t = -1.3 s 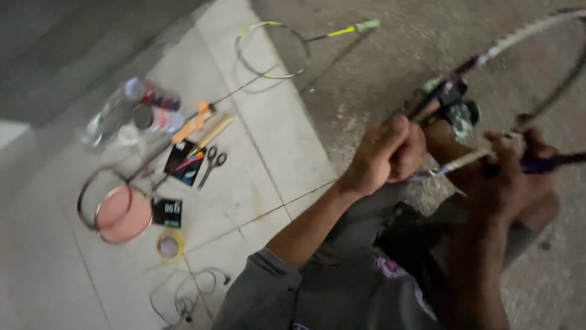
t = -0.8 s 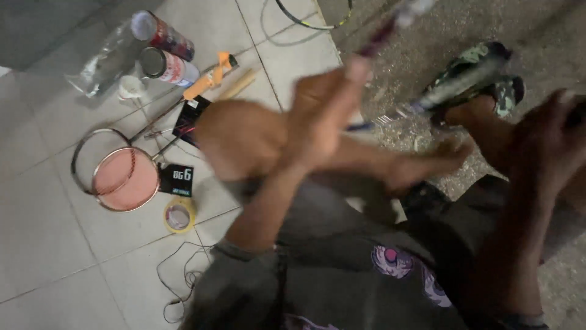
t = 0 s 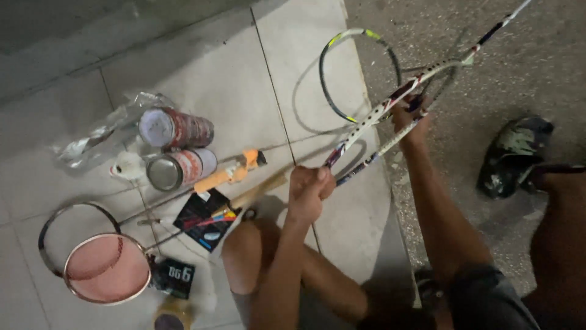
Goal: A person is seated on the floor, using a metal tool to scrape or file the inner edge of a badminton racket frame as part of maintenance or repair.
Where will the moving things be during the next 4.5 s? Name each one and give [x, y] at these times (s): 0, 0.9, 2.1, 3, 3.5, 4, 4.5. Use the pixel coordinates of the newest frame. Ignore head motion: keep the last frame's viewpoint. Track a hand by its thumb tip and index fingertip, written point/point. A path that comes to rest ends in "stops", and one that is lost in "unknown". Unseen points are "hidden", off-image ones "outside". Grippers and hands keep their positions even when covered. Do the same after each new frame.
white and purple unstrung badminton racket: [398, 96] [390, 109] [398, 159] stops
flat metal file: hidden hidden [382, 192] [388, 199] [378, 180] [400, 179] [378, 176]
left hand: [327, 171]/[313, 196] [330, 168]/[317, 187] [326, 139]/[329, 167] [341, 149]/[339, 165] [343, 148]/[344, 161] [347, 155]/[340, 176] [350, 157]/[346, 174]
right hand: [392, 98]/[405, 100] [433, 81]/[431, 84] [406, 225]/[394, 206] [414, 235]/[405, 216] [402, 222]/[395, 199] [420, 220]/[411, 196] [405, 214]/[394, 192]

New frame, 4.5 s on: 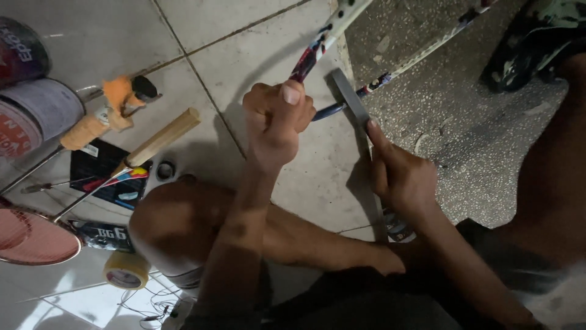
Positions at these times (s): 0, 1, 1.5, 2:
white and purple unstrung badminton racket: [380, 81] [375, 59] [406, 71] [421, 77]
flat metal file: [351, 99] [359, 128] [348, 65] [344, 97]
left hand: [296, 85]/[290, 120] [308, 106]/[289, 144] [321, 115]/[300, 150] [323, 120]/[302, 153]
right hand: [384, 155]/[373, 124] [380, 182]/[370, 156] [379, 138]/[368, 106] [376, 155]/[362, 125]

